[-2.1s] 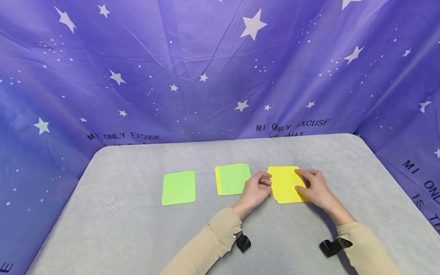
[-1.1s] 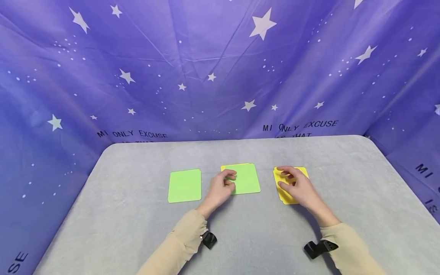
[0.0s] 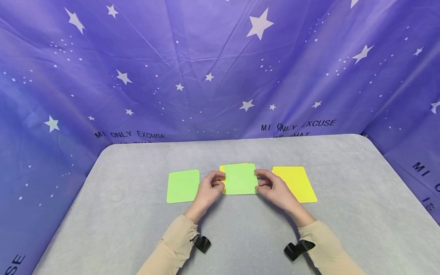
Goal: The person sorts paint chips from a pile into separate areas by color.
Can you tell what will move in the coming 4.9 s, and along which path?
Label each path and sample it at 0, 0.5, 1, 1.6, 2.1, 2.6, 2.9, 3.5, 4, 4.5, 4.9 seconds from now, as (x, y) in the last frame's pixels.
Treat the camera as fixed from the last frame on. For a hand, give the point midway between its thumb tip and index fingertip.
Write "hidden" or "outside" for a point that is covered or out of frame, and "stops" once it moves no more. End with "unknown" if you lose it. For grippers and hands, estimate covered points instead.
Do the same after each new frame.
green square paint chip: (241, 179) (239, 183) (233, 182) (221, 182) (209, 182) (198, 183) (190, 183) (186, 185) stops
left hand: (227, 181) (229, 182) (222, 181) (208, 180) (197, 180) (186, 181) (178, 182) (174, 183) (174, 184) (173, 183) (176, 181)
right hand: (259, 180) (255, 181) (247, 181) (235, 180) (223, 179) (212, 180) (204, 181) (200, 182) (199, 183) (201, 183) (210, 178)

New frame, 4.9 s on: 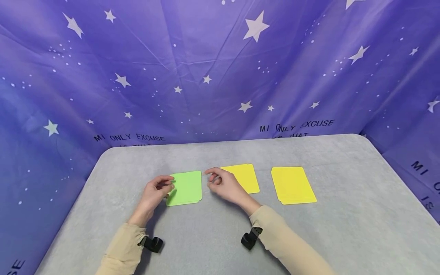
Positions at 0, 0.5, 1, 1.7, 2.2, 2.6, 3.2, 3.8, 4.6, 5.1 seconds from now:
yellow square paint chip: (241, 178) (241, 178) (241, 178) (242, 181) (242, 180) (243, 177) (245, 179) (249, 180) (263, 180) (272, 181)
left hand: (175, 183) (196, 184) (219, 186) (231, 187) (230, 185) (228, 183) (232, 184) (237, 183) (251, 180) (260, 181)
right hand: (209, 180) (229, 176) (244, 175) (255, 176) (256, 177) (257, 176) (258, 179) (264, 181) (278, 181) (287, 181)

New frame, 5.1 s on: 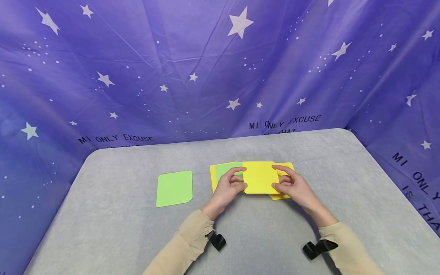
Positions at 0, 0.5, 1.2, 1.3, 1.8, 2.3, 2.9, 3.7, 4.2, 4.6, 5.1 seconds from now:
yellow square paint chip: (261, 177) (271, 176) (282, 179) stops
green square paint chip: (228, 173) (228, 173) (228, 173) (228, 173) (228, 173) (228, 173) (228, 173) (227, 177) (228, 178) (225, 180) (222, 181)
left hand: (250, 178) (261, 178) (273, 184) (272, 184) (269, 187) (245, 182) (218, 178) (217, 178) (215, 178) stops
right hand: (276, 177) (287, 176) (298, 181) (298, 182) (297, 184) (284, 178) (263, 177) (249, 177) (250, 177) (246, 178) (243, 178)

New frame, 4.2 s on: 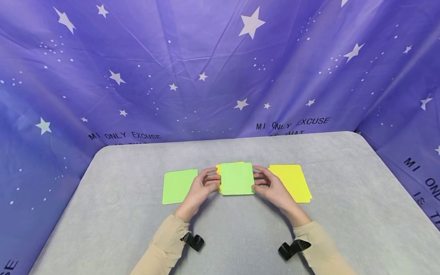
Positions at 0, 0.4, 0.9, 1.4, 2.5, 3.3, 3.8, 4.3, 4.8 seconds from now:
green square paint chip: (237, 179) (235, 180) (232, 181) (227, 183) (206, 184) (187, 187) (183, 188) stops
left hand: (221, 177) (221, 179) (219, 179) (213, 182) (192, 183) (174, 187) (169, 189) (168, 186) (180, 185)
right hand: (256, 178) (252, 179) (249, 178) (243, 178) (220, 178) (202, 182) (198, 184) (199, 185) (209, 183)

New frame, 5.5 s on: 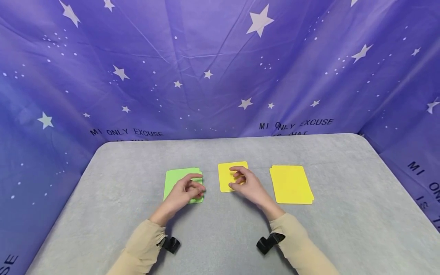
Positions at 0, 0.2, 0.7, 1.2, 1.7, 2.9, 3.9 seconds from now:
yellow square paint chip: (234, 176) (234, 176) (234, 176) (237, 176) (241, 177) (265, 180) (290, 182)
left hand: (204, 184) (211, 182) (219, 181) (219, 178) (227, 179) (254, 181) (277, 185)
right hand: (233, 178) (241, 175) (252, 175) (254, 175) (257, 178) (280, 178) (306, 180)

